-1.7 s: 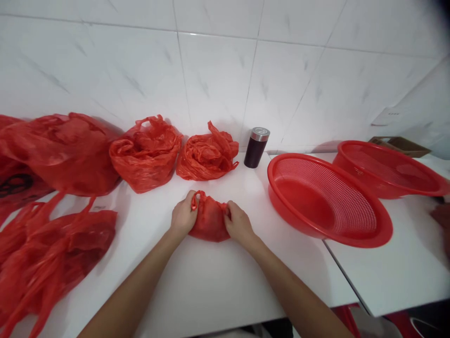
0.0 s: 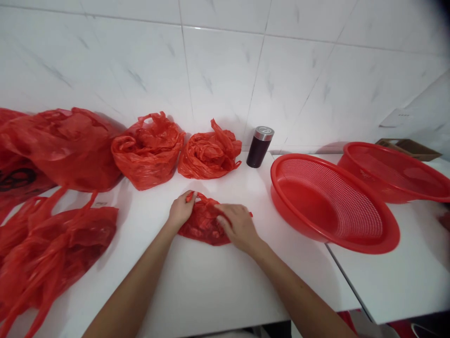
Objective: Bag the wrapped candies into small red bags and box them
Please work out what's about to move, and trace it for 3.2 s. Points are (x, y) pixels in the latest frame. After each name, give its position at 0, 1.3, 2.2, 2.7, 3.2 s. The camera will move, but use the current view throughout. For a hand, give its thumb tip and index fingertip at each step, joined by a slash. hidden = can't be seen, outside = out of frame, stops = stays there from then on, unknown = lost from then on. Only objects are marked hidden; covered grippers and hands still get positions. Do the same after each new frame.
small tied red candy bag: (205, 222) (211, 247) (108, 195) outside outside
left hand: (197, 192)/(199, 198) (186, 216)/(194, 206) (95, 177)/(93, 178) outside outside
right hand: (220, 215)/(216, 205) (243, 235)/(246, 236) (249, 221)/(250, 227) (236, 231)/(238, 233) (202, 239)/(208, 241)

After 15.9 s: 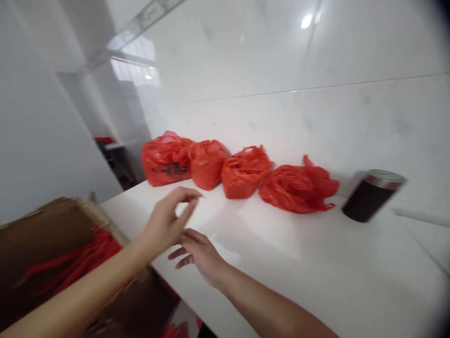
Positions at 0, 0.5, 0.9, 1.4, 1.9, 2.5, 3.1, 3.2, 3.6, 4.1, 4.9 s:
crumpled bunch of empty red bags: (298, 188) (298, 188) (298, 188) (289, 186) (293, 207) (434, 225) (377, 212) (330, 206) (305, 191) (313, 194) (313, 194)
small red plastic bag: hidden hidden hidden hidden hidden (385, 258) (347, 297) (370, 333) (324, 283) (298, 273) (360, 266)
left hand: (196, 203)/(200, 198) outside outside (285, 219)/(286, 205) (286, 214)/(279, 189) (285, 192)/(277, 176) (314, 280)/(326, 284) (321, 300)/(335, 314) (285, 261)/(312, 260) (289, 237)/(296, 235) (312, 236)/(313, 243)
right hand: (180, 241)/(168, 240) (330, 285)/(315, 280) unknown

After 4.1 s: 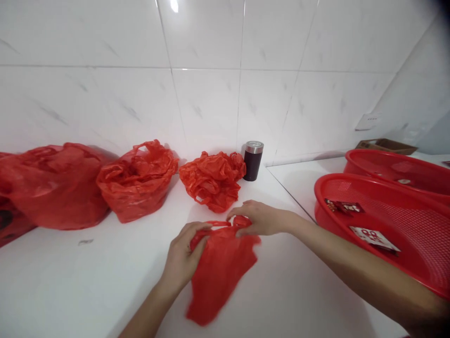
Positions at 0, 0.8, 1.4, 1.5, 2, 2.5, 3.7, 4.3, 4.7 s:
small red plastic bag: (219, 268) (250, 238) (240, 233) (244, 234) (242, 259) (238, 263) (255, 302) (256, 275) (252, 278)
dark red wrapped candies: (345, 207) (345, 207) (345, 207) (345, 207) (345, 207) (345, 207) (298, 202) (277, 210) (239, 277)
white and red candy packet: (374, 238) (374, 238) (374, 238) (374, 238) (374, 238) (374, 238) (374, 238) (374, 238) (352, 232)
left hand: (205, 236)/(210, 228) (215, 230)/(219, 234) (212, 244)/(210, 232) (238, 248)/(236, 245) (182, 238)/(203, 229) (195, 269)/(224, 233) (208, 295)/(220, 257) (211, 280)/(210, 236) (210, 287)/(207, 239)
right hand: (239, 232)/(229, 225) (277, 220)/(258, 219) (272, 241)/(256, 214) (266, 248)/(248, 216) (292, 284)/(262, 265) (277, 271)/(248, 238) (297, 208)/(293, 199) (276, 225)/(260, 216) (251, 258)/(241, 227)

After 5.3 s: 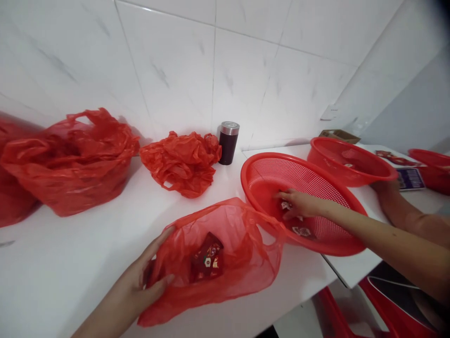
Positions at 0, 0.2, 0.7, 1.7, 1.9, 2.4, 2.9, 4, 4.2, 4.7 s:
small red plastic bag: (214, 260) (213, 260) (206, 264) (200, 256) (201, 256) (201, 255) (193, 263) (166, 254) (142, 290) (128, 293)
white and red candy packet: (287, 205) (285, 197) (199, 252) (199, 242) (199, 242) (199, 242) (199, 242) hidden hidden hidden
small patterned wrapped candy: (302, 231) (302, 231) (302, 231) (302, 231) (300, 233) (258, 248) (178, 277) hidden hidden hidden
left hand: (170, 267)/(170, 227) (172, 266)/(170, 226) (174, 263)/(167, 223) (163, 268)/(161, 224) (163, 268)/(160, 224) (165, 266)/(164, 223) (150, 297)/(152, 246) (105, 170)/(110, 121) (173, 205)/(173, 203) (131, 182)/(158, 204)
right hand: (286, 216)/(274, 203) (286, 199)/(283, 199) (182, 272)/(183, 247) (284, 215)/(275, 208) (303, 240)/(287, 228) (225, 208)/(223, 197) (221, 222)/(222, 229) (213, 133)/(212, 128) unknown

